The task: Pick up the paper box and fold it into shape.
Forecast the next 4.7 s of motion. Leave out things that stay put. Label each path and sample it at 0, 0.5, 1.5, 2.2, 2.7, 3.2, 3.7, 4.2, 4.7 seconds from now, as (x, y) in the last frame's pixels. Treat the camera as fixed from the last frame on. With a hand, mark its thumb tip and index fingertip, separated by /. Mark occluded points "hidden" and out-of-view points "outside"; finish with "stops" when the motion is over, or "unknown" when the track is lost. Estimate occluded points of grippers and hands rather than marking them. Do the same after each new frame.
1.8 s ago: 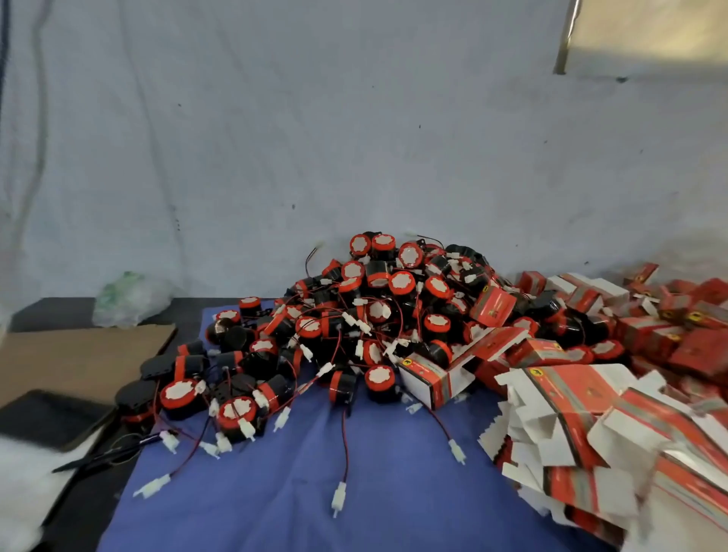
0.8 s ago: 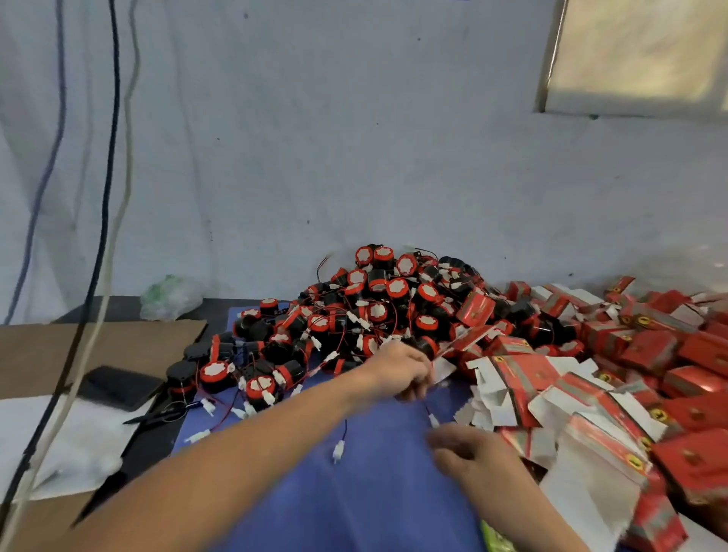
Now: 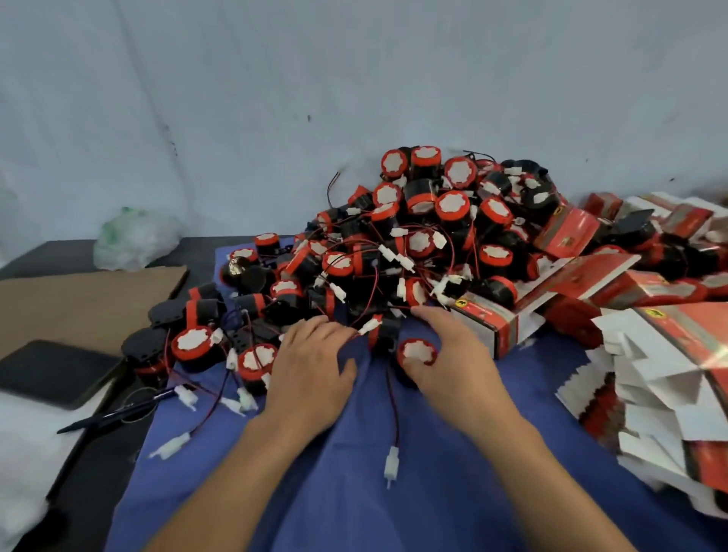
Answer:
red and white paper box: (686, 345) (686, 345) (686, 345) (686, 345) (582, 363) (453, 337) (429, 422) (423, 445) (467, 429)
open paper box with a buzzer: (489, 324) (474, 325) (447, 320) (417, 291) (396, 289) stops
left hand: (348, 362)/(351, 336) (393, 368)/(400, 352) (412, 397)/(405, 342) (418, 381)/(383, 308) (402, 392)/(403, 330) (415, 362)/(423, 324) (415, 472)/(416, 372) (412, 437)/(422, 383) (442, 487)/(448, 403)
right hand: (410, 356)/(415, 306) (482, 362)/(472, 310) (453, 351)/(466, 348) (459, 303)/(446, 318) (497, 369)/(503, 296) (502, 427)/(442, 364) (407, 504)/(442, 389) (406, 500)/(423, 407) (519, 434)/(492, 410)

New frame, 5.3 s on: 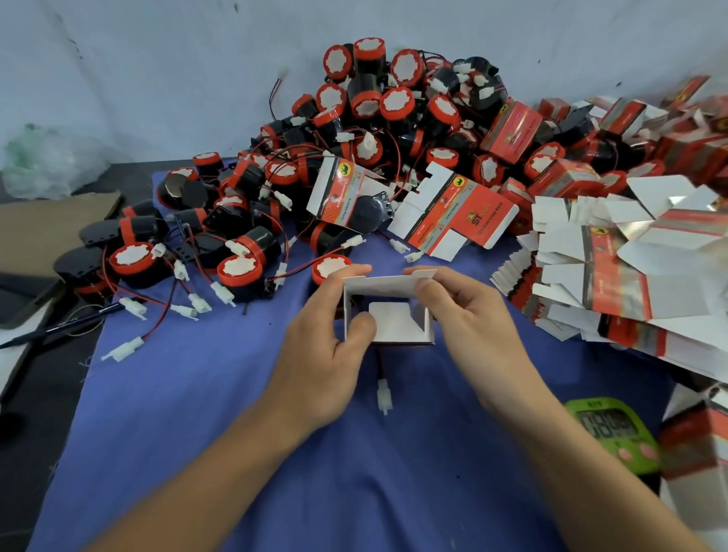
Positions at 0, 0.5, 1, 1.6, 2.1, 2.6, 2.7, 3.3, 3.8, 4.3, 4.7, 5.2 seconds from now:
red and white paper box: (388, 308) (379, 320) (391, 316) (391, 336) (400, 334) (399, 342) (407, 318) (377, 320) (385, 324) (371, 313) (387, 323) (376, 323)
left hand: (364, 316)/(372, 269) (347, 291)/(364, 277) (368, 338)/(398, 270) (372, 350)/(400, 281) (372, 333)/(377, 309) (358, 331)/(375, 302) (365, 336)/(390, 294) (334, 310)/(372, 270) (360, 301)/(376, 270) (340, 307)/(355, 273) (383, 329)/(381, 275) (380, 340)/(388, 286)
right hand: (418, 279)/(397, 276) (406, 291)/(377, 279) (425, 292)/(397, 272) (401, 334)/(368, 306) (418, 317)/(405, 263) (438, 346)/(400, 305) (433, 325)/(406, 293) (417, 297)/(385, 293) (404, 299)/(399, 273) (422, 317)/(397, 270) (411, 296)/(415, 287) (403, 341)/(378, 301)

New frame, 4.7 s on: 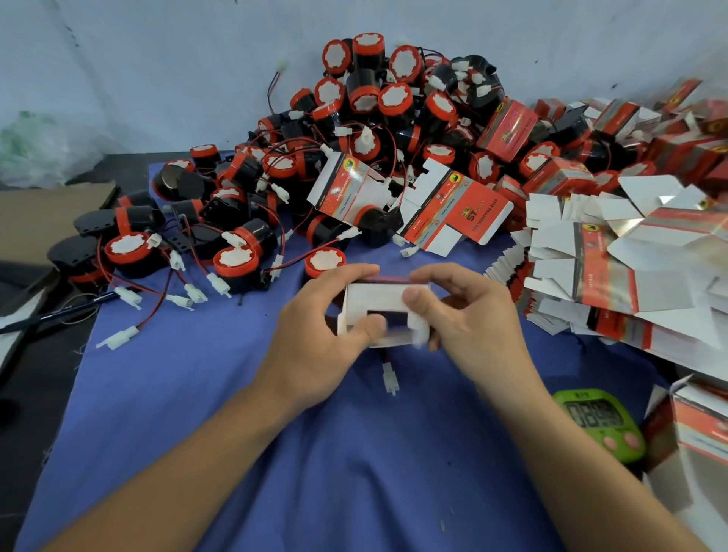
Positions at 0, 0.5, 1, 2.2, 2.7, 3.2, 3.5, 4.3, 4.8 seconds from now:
red and white paper box: (382, 312) (370, 312) (384, 310) (391, 318) (384, 319) (399, 316) (381, 315) (387, 304) (386, 271)
left hand: (378, 320)/(378, 267) (375, 331)/(384, 278) (334, 340)/(379, 279) (358, 288)/(385, 288) (364, 309)/(373, 287) (386, 324)/(392, 275) (367, 315)/(381, 282) (371, 324)/(380, 282) (392, 316)/(389, 271)
right hand: (406, 288)/(411, 279) (398, 332)/(374, 292) (406, 307)/(397, 276) (432, 349)/(423, 339) (409, 318)/(411, 324) (411, 316)/(417, 287) (407, 339)/(395, 317) (391, 321)/(403, 275) (399, 314)/(377, 291)

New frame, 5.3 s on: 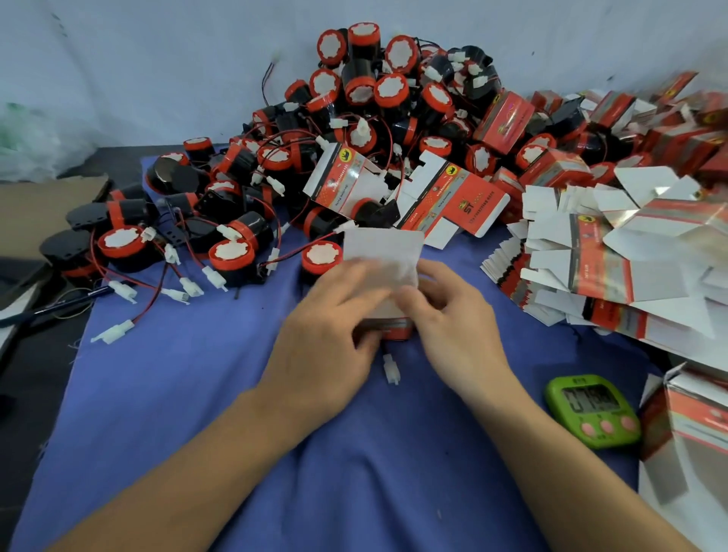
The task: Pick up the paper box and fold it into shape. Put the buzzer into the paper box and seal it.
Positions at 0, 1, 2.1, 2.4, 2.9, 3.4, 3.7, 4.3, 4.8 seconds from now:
red and white paper box: (383, 290) (278, 237) (373, 295) (375, 303) (359, 295) (377, 313) (380, 313) (380, 308) (381, 305)
red and black wired buzzer: (322, 258) (359, 266) (364, 300) (362, 304) (346, 303) (367, 320) (367, 319) (369, 316) (374, 313)
left hand: (372, 325)/(390, 281) (270, 250)/(263, 224) (366, 324)/(370, 281) (337, 331)/(373, 268) (357, 301)/(346, 259) (377, 323)/(380, 282) (381, 318)/(371, 278) (382, 310)/(372, 276) (386, 309)/(382, 270)
right hand: (401, 291)/(393, 264) (354, 259)/(370, 249) (385, 298)/(391, 274) (401, 305)/(392, 321) (430, 306)/(419, 268) (420, 318)/(406, 326) (414, 332)/(410, 347) (434, 325)/(392, 331) (410, 295)/(411, 315)

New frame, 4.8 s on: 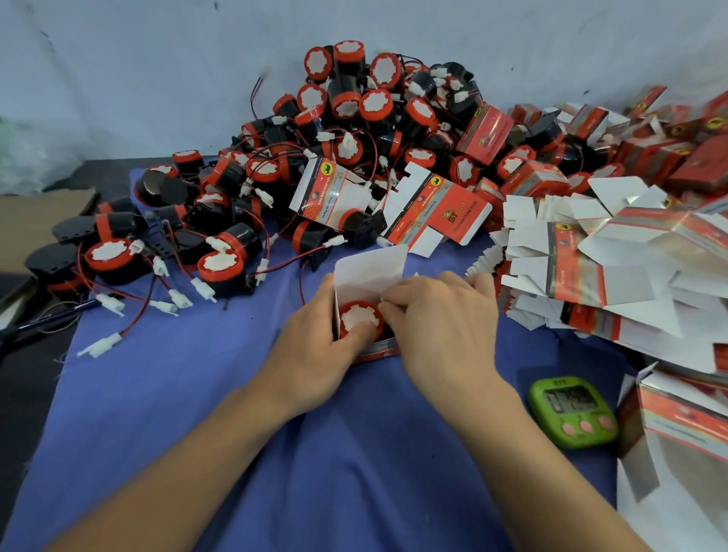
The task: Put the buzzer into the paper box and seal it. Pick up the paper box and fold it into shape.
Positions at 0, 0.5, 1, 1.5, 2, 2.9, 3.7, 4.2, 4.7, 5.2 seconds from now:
red and white paper box: (367, 313) (370, 316) (372, 316) (362, 317) (363, 324) (364, 337) (370, 341) outside hidden hidden
red and white paper box: (576, 266) (576, 266) (576, 266) (576, 266) (576, 266) (576, 266) (576, 266) (576, 266) (570, 253) (398, 314)
left hand: (372, 316)/(367, 278) (366, 314)/(364, 279) (368, 299)/(377, 280) (354, 314)/(357, 269) (353, 313)/(365, 282) (359, 338)/(371, 304) (365, 328)/(365, 286) (352, 316)/(354, 280) (358, 337)/(370, 305) (347, 332)/(369, 291)
right hand: (395, 303)/(397, 322) (398, 307)/(391, 333) (396, 299)/(398, 302) (386, 304)/(366, 305) (379, 311)/(367, 293) (384, 327)/(368, 300) (377, 376)/(385, 321) (486, 233)/(497, 187) (582, 275)/(552, 250) (388, 371)/(370, 360)

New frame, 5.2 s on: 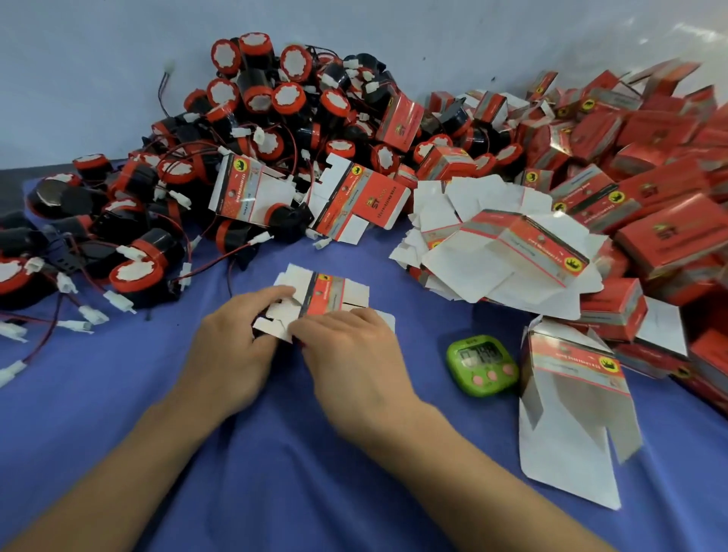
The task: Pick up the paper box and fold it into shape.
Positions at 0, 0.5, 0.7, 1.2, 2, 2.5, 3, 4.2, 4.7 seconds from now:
red and white paper box: (324, 302) (312, 244) (320, 250) (286, 282) (282, 303) (288, 302) (306, 303) (291, 335) (301, 311)
left hand: (277, 326)/(296, 283) (272, 316)/(284, 286) (269, 314)/(274, 277) (275, 292)/(240, 239) (264, 321)/(286, 255) (260, 300)/(259, 276) (283, 304)/(286, 261) (240, 316)/(256, 266) (280, 296)/(274, 258)
right hand: (318, 356)/(300, 349) (293, 288)/(301, 234) (289, 282)/(319, 261) (286, 301)/(276, 304) (259, 331)/(283, 253) (313, 284)/(322, 253) (327, 292)/(312, 305) (272, 345)/(287, 265) (315, 298)/(300, 310)

